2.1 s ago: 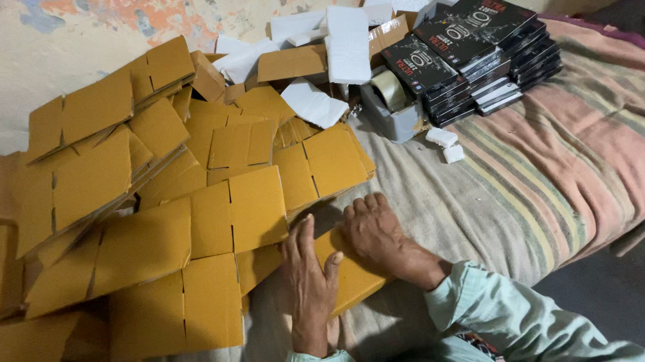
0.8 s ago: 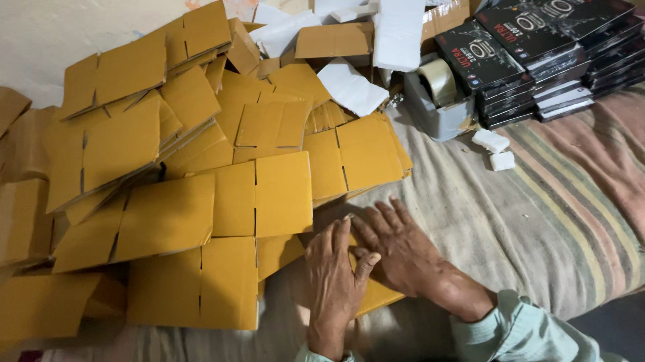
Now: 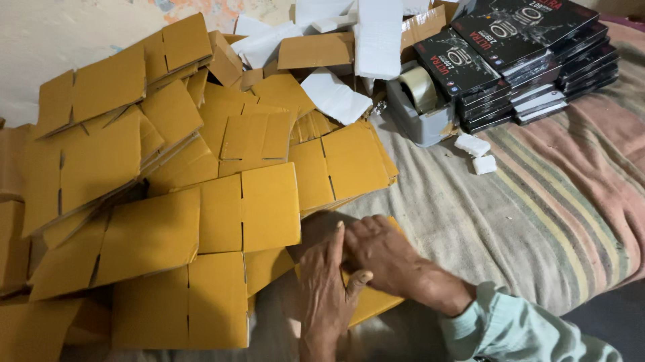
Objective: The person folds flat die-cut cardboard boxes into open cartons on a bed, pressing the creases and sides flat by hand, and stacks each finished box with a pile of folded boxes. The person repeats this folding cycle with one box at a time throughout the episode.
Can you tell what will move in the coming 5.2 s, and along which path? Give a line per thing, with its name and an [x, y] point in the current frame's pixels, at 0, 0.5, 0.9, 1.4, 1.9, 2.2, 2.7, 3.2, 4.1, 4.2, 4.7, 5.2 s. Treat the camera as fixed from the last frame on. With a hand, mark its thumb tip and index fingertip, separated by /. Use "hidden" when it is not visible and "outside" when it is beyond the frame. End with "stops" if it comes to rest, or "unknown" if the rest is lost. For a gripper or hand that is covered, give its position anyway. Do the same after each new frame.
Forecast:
left hand: [372, 276]/[337, 224] [354, 279]/[322, 223] [365, 283]/[330, 222] [364, 287]/[333, 225] [361, 269]/[339, 226] [367, 261]/[325, 216] [361, 261]/[334, 221] [360, 280]/[326, 223] [396, 335]/[342, 251] [392, 338]/[335, 261] [373, 324]/[331, 270] [371, 300]/[346, 260]
right hand: [348, 265]/[345, 231] [326, 289]/[315, 257] [348, 272]/[356, 240] [349, 262]/[351, 228] [330, 270]/[318, 239] [358, 250]/[373, 236] [342, 269]/[341, 247] [339, 288]/[332, 254] [362, 331]/[355, 252] [373, 294]/[352, 252] [393, 291]/[378, 243] [379, 291]/[358, 255]

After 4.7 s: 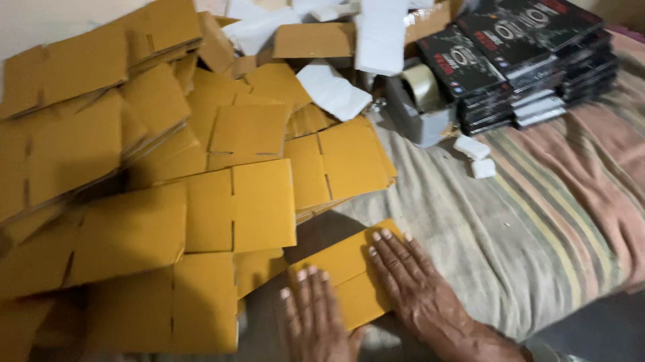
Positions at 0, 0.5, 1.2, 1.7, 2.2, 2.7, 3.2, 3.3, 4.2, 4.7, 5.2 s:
left hand: [365, 327]/[323, 272] [364, 303]/[340, 262] [377, 321]/[334, 261] [376, 328]/[334, 261] [375, 324]/[334, 261] [374, 329]/[333, 262] [379, 328]/[334, 262] [379, 326]/[334, 265] [353, 331]/[307, 270] [366, 326]/[316, 265] [376, 320]/[324, 253]
right hand: [388, 297]/[374, 247] [373, 296]/[353, 258] [383, 291]/[367, 248] [376, 310]/[366, 248] [374, 318]/[364, 250] [375, 302]/[363, 249] [367, 336]/[358, 256] [370, 334]/[360, 256] [388, 278]/[373, 240] [374, 276]/[360, 236] [364, 315]/[340, 244]

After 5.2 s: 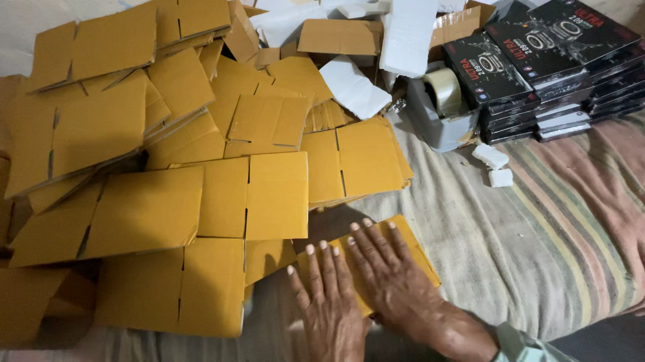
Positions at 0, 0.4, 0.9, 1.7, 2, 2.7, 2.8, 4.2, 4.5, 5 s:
small yellow cardboard box: [367, 268] [368, 267] [367, 267] [356, 263] [361, 272] [367, 288] [363, 274] stops
left hand: [378, 320]/[331, 249] [353, 276]/[334, 233] [341, 288]/[331, 243] [347, 257]/[329, 233] [341, 286]/[299, 253] [345, 323]/[276, 277] [349, 312]/[285, 277] [345, 321]/[342, 312] [344, 291]/[320, 267] [333, 285]/[306, 254]
right hand: [366, 314]/[348, 242] [359, 282]/[344, 234] [371, 282]/[353, 238] [352, 261]/[342, 228] [391, 244]/[402, 207] [418, 312]/[434, 229] [417, 267]/[419, 249] [460, 254]/[431, 251] [401, 265]/[418, 237] [412, 253]/[416, 229]

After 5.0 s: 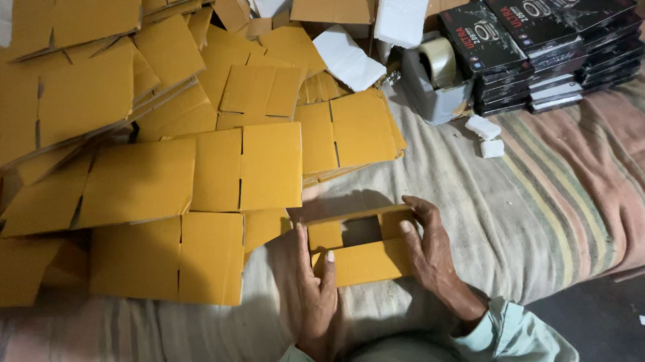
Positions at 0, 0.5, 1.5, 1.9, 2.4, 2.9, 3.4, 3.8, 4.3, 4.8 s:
small yellow cardboard box: [361, 245] [360, 245] [363, 231] [367, 240] [368, 240] [366, 238] [369, 238] stops
left hand: [329, 255]/[302, 225] [322, 256]/[321, 236] [324, 240]/[325, 220] [320, 252]/[323, 230] [318, 250]/[322, 228] [321, 249]/[321, 224] [365, 225]/[346, 199] [359, 227]/[345, 204] [349, 228]/[338, 209] [350, 227]/[337, 210]
right hand: [404, 223]/[409, 200] [397, 230]/[402, 223] [400, 215]/[403, 207] [404, 221]/[405, 216] [404, 221]/[404, 216] [400, 218]/[399, 214] [399, 220]/[401, 214] [380, 229]/[383, 194] [351, 227]/[355, 201] [352, 228]/[356, 203]

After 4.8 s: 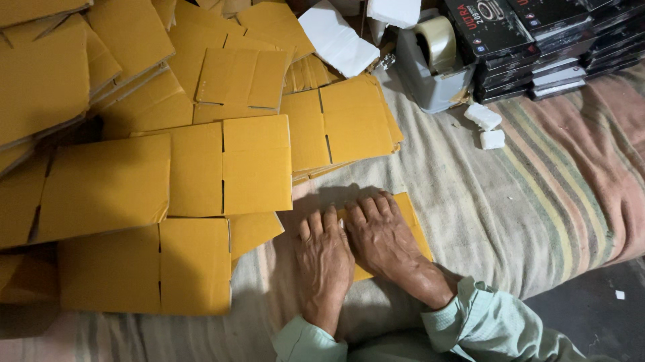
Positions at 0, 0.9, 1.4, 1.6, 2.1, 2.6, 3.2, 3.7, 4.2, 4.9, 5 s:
left hand: [343, 226]/[329, 207] [347, 224]/[330, 208] [342, 225]/[329, 207] [345, 223]/[330, 207] [339, 227]/[329, 208] [333, 232]/[326, 213] [334, 223]/[324, 211] [374, 204]/[366, 204] [355, 204]/[344, 209] [343, 207]/[329, 215] [338, 207]/[324, 213]
right hand: [345, 227]/[349, 201] [358, 224]/[363, 196] [357, 223]/[360, 195] [353, 226]/[360, 195] [360, 221]/[360, 195] [341, 231]/[341, 213] [358, 212]/[370, 203] [379, 209]/[384, 202] [379, 200]/[388, 194] stops

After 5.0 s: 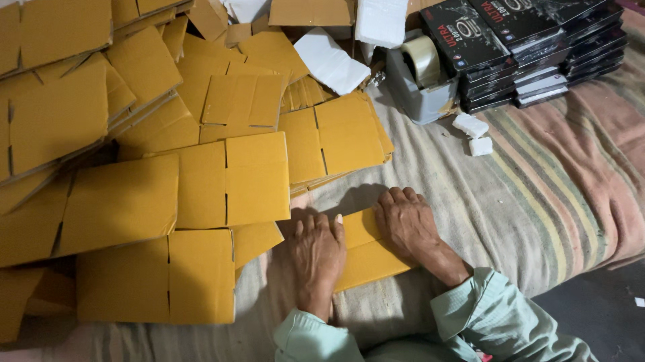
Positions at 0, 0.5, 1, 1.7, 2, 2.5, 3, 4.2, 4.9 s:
left hand: [338, 216]/[326, 222] [338, 220]/[325, 229] [334, 220]/[323, 225] [323, 221]/[318, 219] [317, 221]/[315, 222] [312, 221]/[308, 219] [315, 221]/[316, 218] stops
right hand: [378, 209]/[384, 204] [379, 208]/[386, 203] [379, 209]/[386, 204] [359, 225]/[369, 214] [341, 228]/[354, 220] [331, 238]/[332, 227] [352, 225]/[360, 213] [350, 223]/[362, 217] [374, 223]/[380, 216]

